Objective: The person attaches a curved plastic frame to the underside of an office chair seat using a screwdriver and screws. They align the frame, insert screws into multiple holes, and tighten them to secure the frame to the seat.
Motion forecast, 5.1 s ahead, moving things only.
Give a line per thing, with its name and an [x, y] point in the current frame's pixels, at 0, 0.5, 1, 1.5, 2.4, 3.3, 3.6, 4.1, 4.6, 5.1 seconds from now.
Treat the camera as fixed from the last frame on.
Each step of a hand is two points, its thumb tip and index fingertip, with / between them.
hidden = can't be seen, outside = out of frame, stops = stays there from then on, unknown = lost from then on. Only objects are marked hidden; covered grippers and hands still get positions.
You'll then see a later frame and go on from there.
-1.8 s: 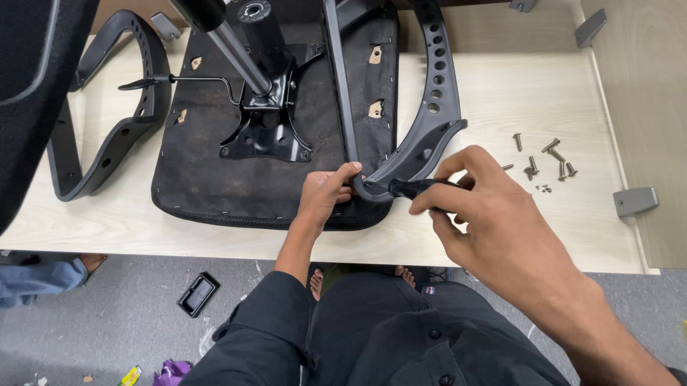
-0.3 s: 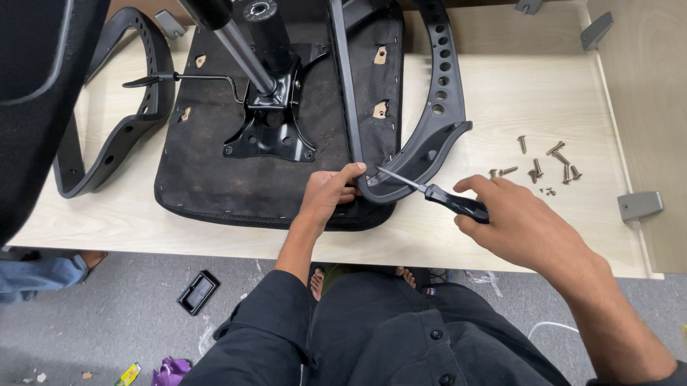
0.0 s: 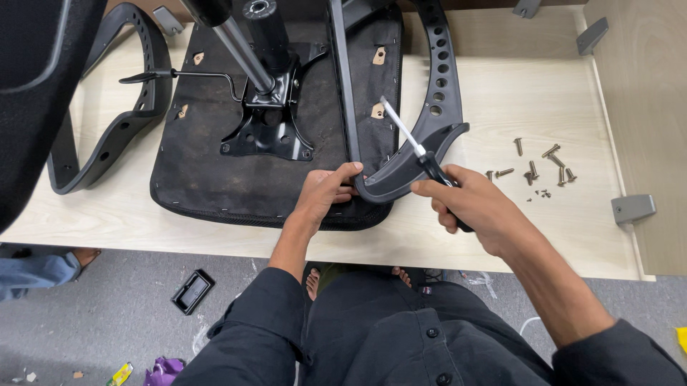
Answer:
black-handled screwdriver: [426, 161] [406, 112] [366, 133] [359, 138] [361, 139] [370, 140] [370, 141] [374, 146] [381, 142] [377, 146]
right hand: [416, 187]/[425, 195] [373, 152]/[392, 152] [370, 182]/[377, 168] [372, 180]/[379, 163] [371, 172]/[380, 162] [376, 175]/[369, 164] [374, 177]/[371, 168] [378, 179]/[372, 175] [382, 180]/[374, 175] [378, 185]/[373, 177]

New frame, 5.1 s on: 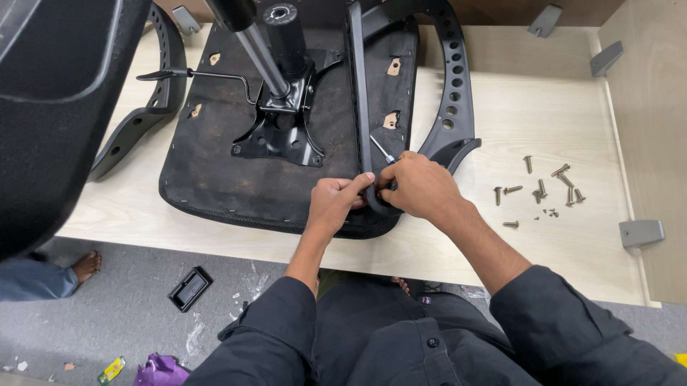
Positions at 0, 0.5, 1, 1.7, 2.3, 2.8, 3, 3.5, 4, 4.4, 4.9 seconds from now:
black-handled screwdriver: [389, 158] [392, 154] [425, 140] [467, 152] [431, 150] [403, 191] [402, 198] [427, 156] [427, 144] [396, 117] [382, 121]
curved perforated plastic armrest frame: [447, 127] [450, 126] [449, 125] [441, 126] [421, 125] [423, 147] [418, 154] [427, 138] [426, 131] [433, 89] [432, 104]
left hand: [370, 175]/[361, 204] [371, 174]/[360, 203] [377, 185]/[370, 197] [359, 174]/[360, 178] [313, 161]/[285, 150] [377, 177]/[357, 180] [370, 191]/[347, 192] [391, 174]/[383, 157] [387, 166]/[395, 158] [393, 171]/[387, 162] [388, 172]/[377, 169]
right hand: [387, 197]/[382, 188] [387, 191]/[383, 183] [394, 166]/[393, 159] [435, 151]/[458, 155] [416, 170]/[423, 150] [399, 213]/[408, 198] [394, 220]/[395, 199] [453, 178]/[445, 151] [443, 150]/[436, 125] [374, 121]/[402, 106] [366, 126]/[384, 114]

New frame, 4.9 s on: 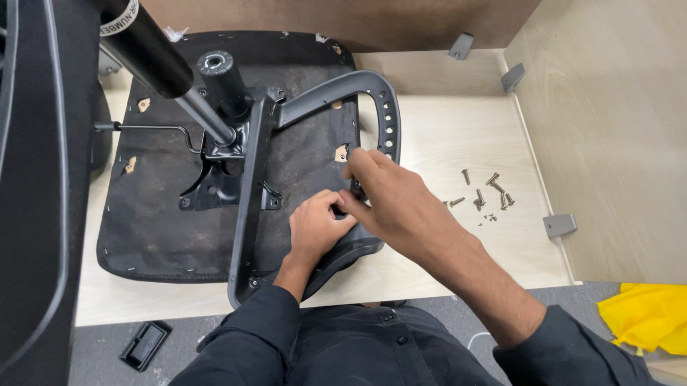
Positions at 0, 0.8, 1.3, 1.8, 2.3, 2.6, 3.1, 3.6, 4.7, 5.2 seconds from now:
black-handled screwdriver: [356, 188] [393, 204] [349, 196] [340, 183] [354, 183] [341, 179] [350, 185] [346, 182] [346, 172] [347, 167]
curved perforated plastic armrest frame: [389, 146] [380, 170] [383, 163] [384, 155] [386, 146] [387, 162] [388, 155] stops
right hand: [341, 194]/[357, 180] [380, 208]/[381, 208] [331, 174]/[338, 186] [314, 176]/[334, 174] [339, 175]/[350, 174] [337, 175]/[327, 175] [363, 170]/[346, 179] [353, 160]/[337, 169] [336, 168]/[331, 170] [343, 162]/[339, 159]

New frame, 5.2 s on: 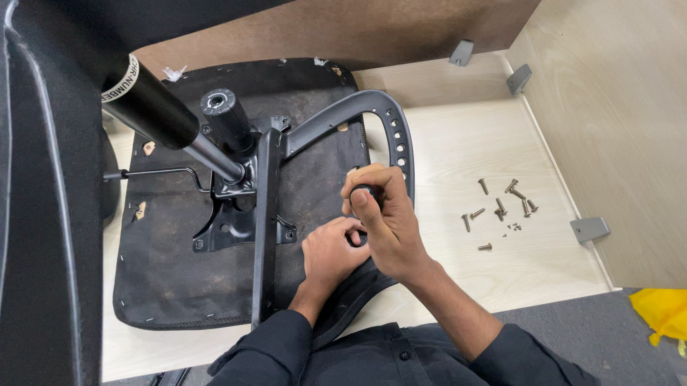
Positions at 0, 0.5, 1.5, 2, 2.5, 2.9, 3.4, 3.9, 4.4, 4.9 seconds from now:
right hand: [359, 194]/[355, 189] [348, 198]/[349, 191] [366, 192]/[342, 202] [363, 185]/[343, 193] [365, 188]/[342, 192] [358, 190]/[341, 193] [359, 190]/[351, 189] [368, 182]/[347, 188] stops

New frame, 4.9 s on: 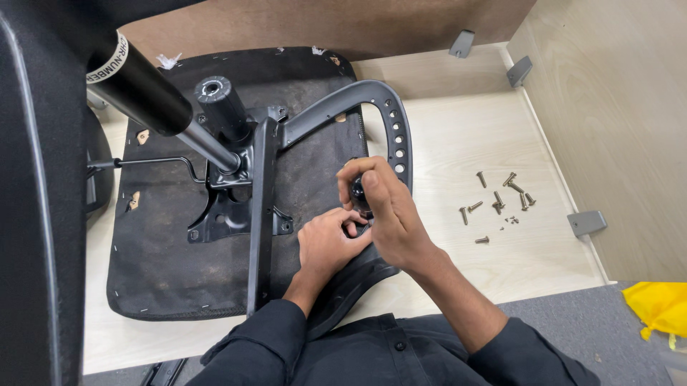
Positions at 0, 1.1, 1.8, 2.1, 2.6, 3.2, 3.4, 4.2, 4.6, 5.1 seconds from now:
black-handled screwdriver: [360, 193] [362, 193] [352, 190] [352, 180] [355, 185] [343, 191] [356, 189] [346, 187] [350, 188] [356, 185]
curved perforated plastic armrest frame: [400, 169] [400, 154] [398, 169] [400, 166] [401, 169] [399, 171] [402, 164] [399, 170] [400, 169] [401, 164]
right hand: [368, 174]/[342, 180] [348, 188]/[353, 183] [363, 172]/[337, 180] [348, 178]/[339, 173] [346, 181]/[339, 178] [350, 179]/[328, 186] [337, 185]/[344, 171] [352, 175]/[328, 182] [351, 177]/[339, 179] [356, 175]/[346, 175]

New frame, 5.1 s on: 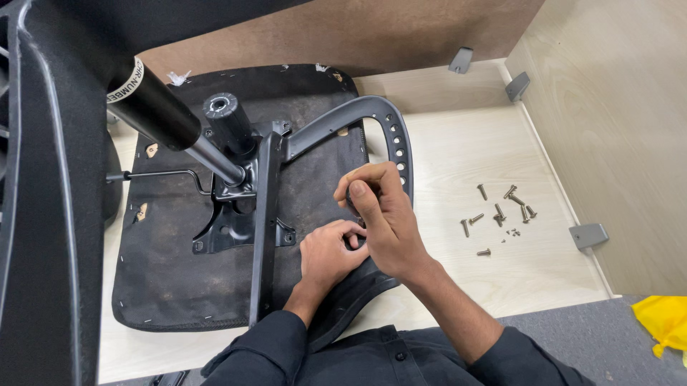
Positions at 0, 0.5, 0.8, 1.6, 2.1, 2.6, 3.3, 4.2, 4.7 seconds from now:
black-handled screwdriver: [359, 195] [363, 190] [358, 198] [372, 191] [417, 181] [438, 214] [514, 229] [533, 236] [533, 200]
curved perforated plastic armrest frame: [403, 175] [404, 175] [403, 180] [399, 152] [391, 205] [413, 192] [413, 192] [421, 184] [429, 182]
small metal screw: hidden hidden hidden hidden hidden [413, 204] [488, 216] [515, 233] hidden
left hand: [372, 244]/[363, 237] [373, 245]/[364, 237] [372, 242]/[365, 235] [371, 240]/[366, 234] [369, 238]/[367, 235] [409, 201]/[416, 200] [478, 214]/[478, 221] [430, 188]/[396, 162] [443, 188]/[411, 189]
right hand: [359, 186]/[349, 186] [357, 186]/[351, 181] [368, 181]/[347, 180] [372, 179]/[361, 167] [425, 158]/[411, 145] [412, 212]/[412, 198] [497, 221]/[501, 217] [521, 234]/[525, 233] [511, 192]/[516, 192]

